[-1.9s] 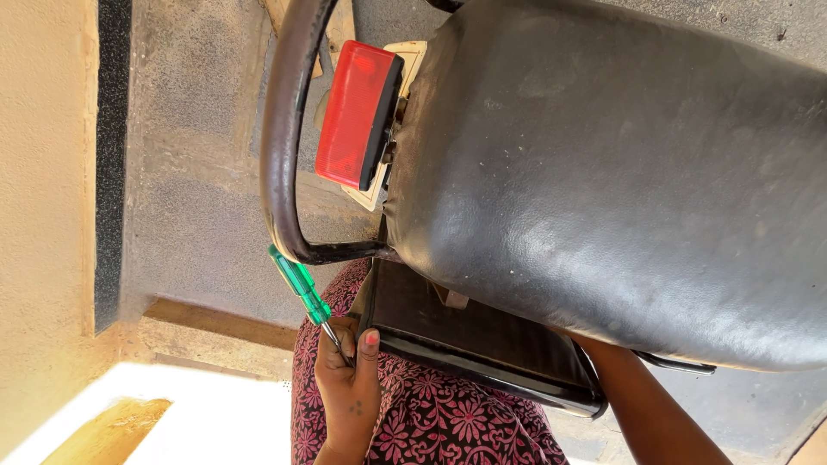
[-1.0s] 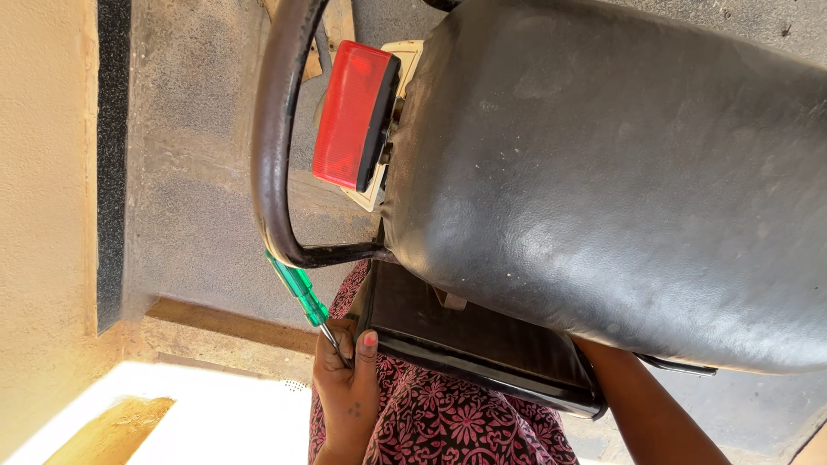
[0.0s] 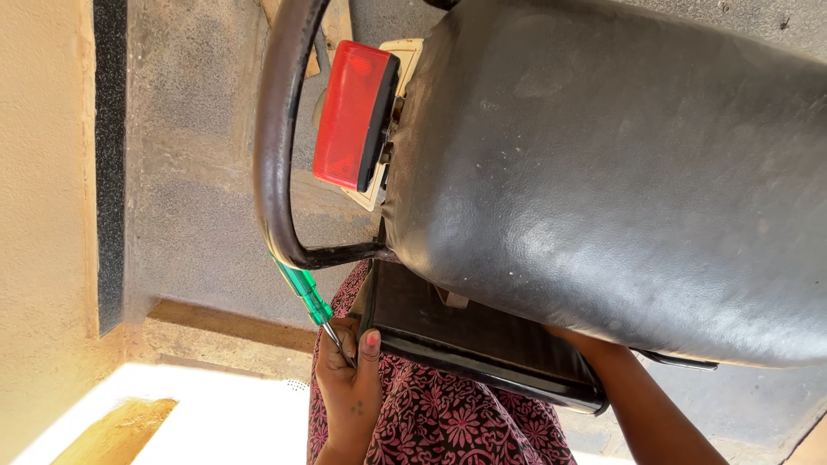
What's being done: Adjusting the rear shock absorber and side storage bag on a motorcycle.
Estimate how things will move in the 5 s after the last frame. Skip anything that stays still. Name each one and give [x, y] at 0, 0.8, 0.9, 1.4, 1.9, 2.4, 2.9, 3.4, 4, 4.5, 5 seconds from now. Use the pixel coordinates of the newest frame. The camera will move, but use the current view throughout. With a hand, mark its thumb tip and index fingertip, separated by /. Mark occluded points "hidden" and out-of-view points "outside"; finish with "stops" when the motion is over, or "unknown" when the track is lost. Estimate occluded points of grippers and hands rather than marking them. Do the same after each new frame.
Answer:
green-handled screwdriver: [313, 301] [331, 292] [328, 290] [285, 331] [508, 414] [542, 402] [537, 309] [519, 255] [529, 245] [527, 267] [520, 332]
black side storage bag: [474, 338] [495, 336] [496, 332] [494, 315] stops
left hand: [372, 329]/[350, 358] [386, 330]/[367, 352] [387, 330]/[369, 351] [352, 400]/[358, 378] outside/[500, 459] [509, 401]/[499, 397] [477, 338]/[470, 329] [478, 289]/[472, 281] [481, 320]/[478, 307] [470, 329]/[468, 316] [391, 382]/[388, 375]
right hand: [528, 295]/[541, 257] [652, 377]/[639, 371] [679, 379]/[658, 385] [668, 414]/[646, 430] outside/[539, 448] [557, 415]/[537, 411] [544, 321]/[534, 327] [518, 266]/[522, 271] [529, 259]/[530, 258] [537, 264]/[542, 263] [590, 377]/[592, 347]

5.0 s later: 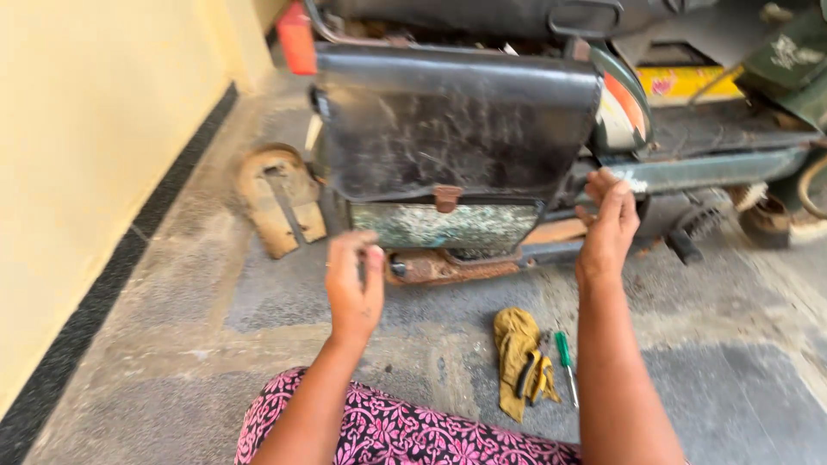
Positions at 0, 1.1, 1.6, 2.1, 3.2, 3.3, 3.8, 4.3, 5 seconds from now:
black side storage bag: [450, 149] [476, 153] [479, 155] [476, 162] [563, 200] [582, 216] [605, 251] [599, 252] [498, 175]
left hand: [378, 246]/[373, 234] [329, 175]/[367, 173] [332, 185]/[364, 177] [342, 198]/[361, 181] [419, 223]/[412, 201] [440, 235]/[430, 215] [477, 264]/[474, 252] [470, 260]/[467, 256] [336, 241]/[334, 220]
right hand: [623, 184]/[602, 174] [581, 175]/[573, 143] [589, 173]/[572, 151] [596, 163]/[573, 160] [685, 186]/[653, 191] [707, 194]/[673, 204] [724, 219]/[707, 243] [712, 212]/[700, 231] [621, 191]/[617, 203]

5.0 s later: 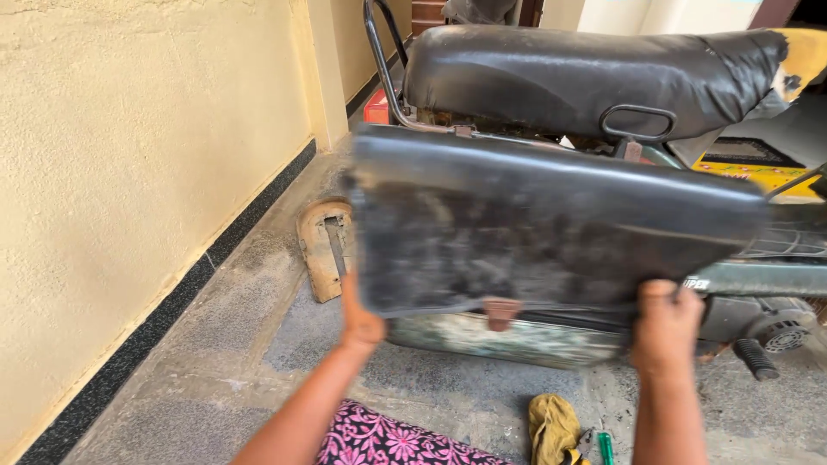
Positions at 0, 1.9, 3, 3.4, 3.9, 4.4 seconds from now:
black side storage bag: [530, 245] [306, 390] [319, 345] [311, 351] [322, 306] [340, 304]
right hand: [649, 279]/[645, 291] [393, 422]/[413, 390] [408, 413]/[407, 382] [416, 413]/[411, 390] [434, 416]/[429, 395] [436, 413]/[430, 390]

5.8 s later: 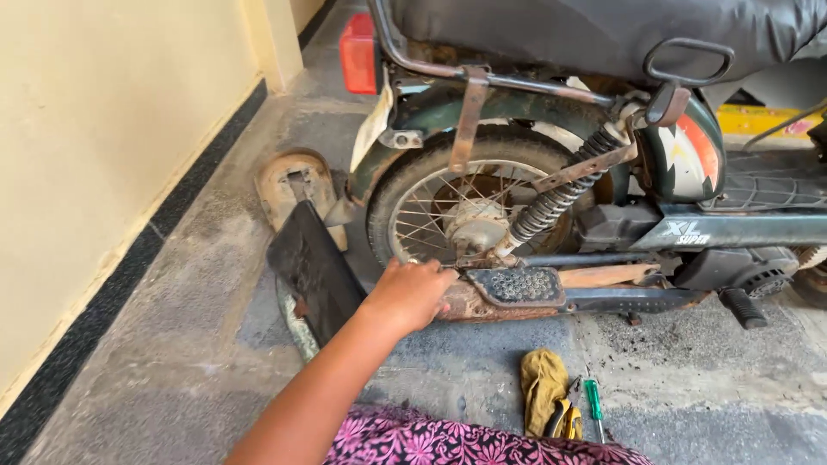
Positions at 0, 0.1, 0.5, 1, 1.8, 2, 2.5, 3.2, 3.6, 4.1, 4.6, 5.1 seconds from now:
left hand: [444, 310]/[449, 279] [445, 314]/[448, 286] [423, 332]/[431, 306] [426, 330]/[430, 303] [454, 352]/[467, 324] [451, 362]/[462, 336] [446, 364]/[461, 336] [469, 189]/[463, 177] [453, 190]/[458, 172] [457, 183]/[461, 173] [394, 170]/[380, 156] [363, 165]/[358, 169]

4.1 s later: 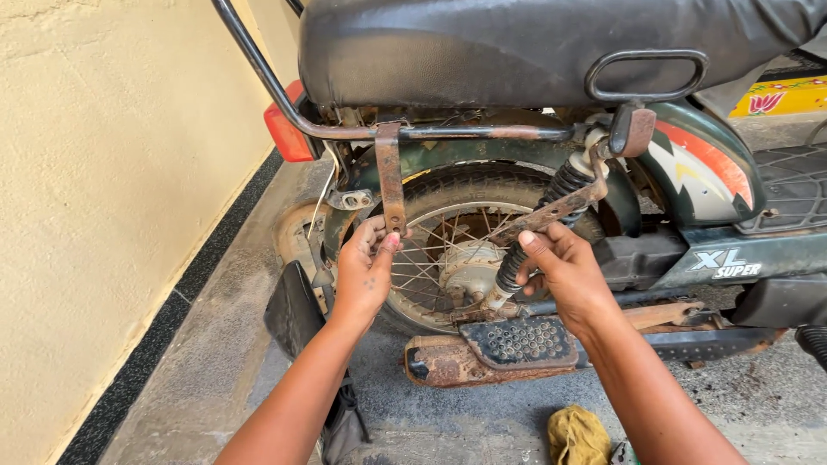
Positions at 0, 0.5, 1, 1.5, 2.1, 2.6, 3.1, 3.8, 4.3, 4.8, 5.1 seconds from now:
left hand: [396, 234]/[403, 221] [326, 226]/[311, 213] [310, 220]/[306, 225] [332, 222]/[340, 190] [356, 211]/[358, 183] [391, 208]/[390, 191] [435, 150]/[423, 136] [420, 159]/[419, 153] [421, 179]/[424, 160] [413, 195]/[406, 165] [353, 179]/[343, 151]
right hand: [522, 236]/[521, 242] [524, 238]/[523, 246] [527, 236]/[524, 243] [526, 234]/[526, 242] [525, 239]/[524, 245] [446, 322]/[447, 322] [493, 397]/[498, 393] [500, 385]/[502, 386] unknown

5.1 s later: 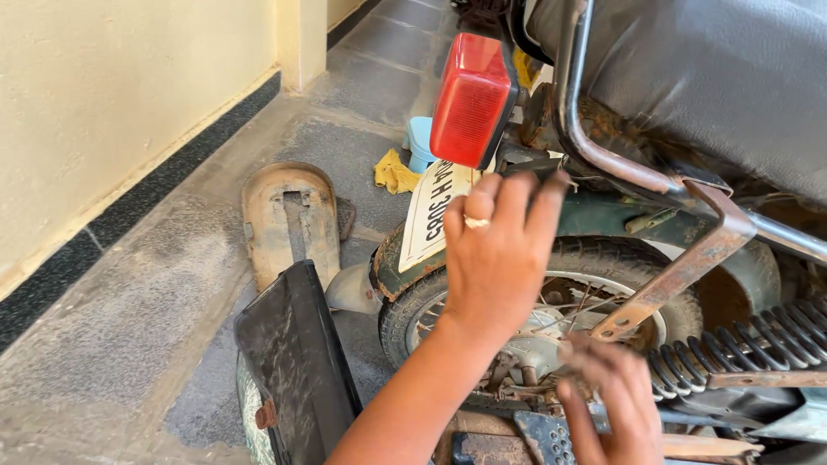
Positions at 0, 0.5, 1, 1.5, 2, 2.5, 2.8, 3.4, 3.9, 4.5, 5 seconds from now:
black electrical cable: [614, 189] [614, 189] [605, 184] [597, 199] [581, 290] [599, 293] [610, 296] [630, 300] [631, 289] [675, 293] hidden
left hand: [546, 218]/[561, 176] [534, 227]/[558, 177] [524, 218]/[529, 184] [517, 215]/[525, 168] [560, 264]/[574, 228] [588, 326]/[595, 281] [573, 339]/[588, 303] [584, 331]/[588, 315] [585, 321]/[586, 310] [636, 355]/[645, 310] [761, 285]/[741, 243]
right hand: [555, 383]/[559, 356] [577, 253]/[599, 215] [588, 193]/[603, 185] [605, 223]/[614, 223] [600, 296]/[603, 281] [627, 332]/[620, 299] [662, 357]/[662, 333] [788, 377]/[798, 366] [778, 393]/[796, 379] [784, 401]/[803, 389] [795, 395]/[809, 396]

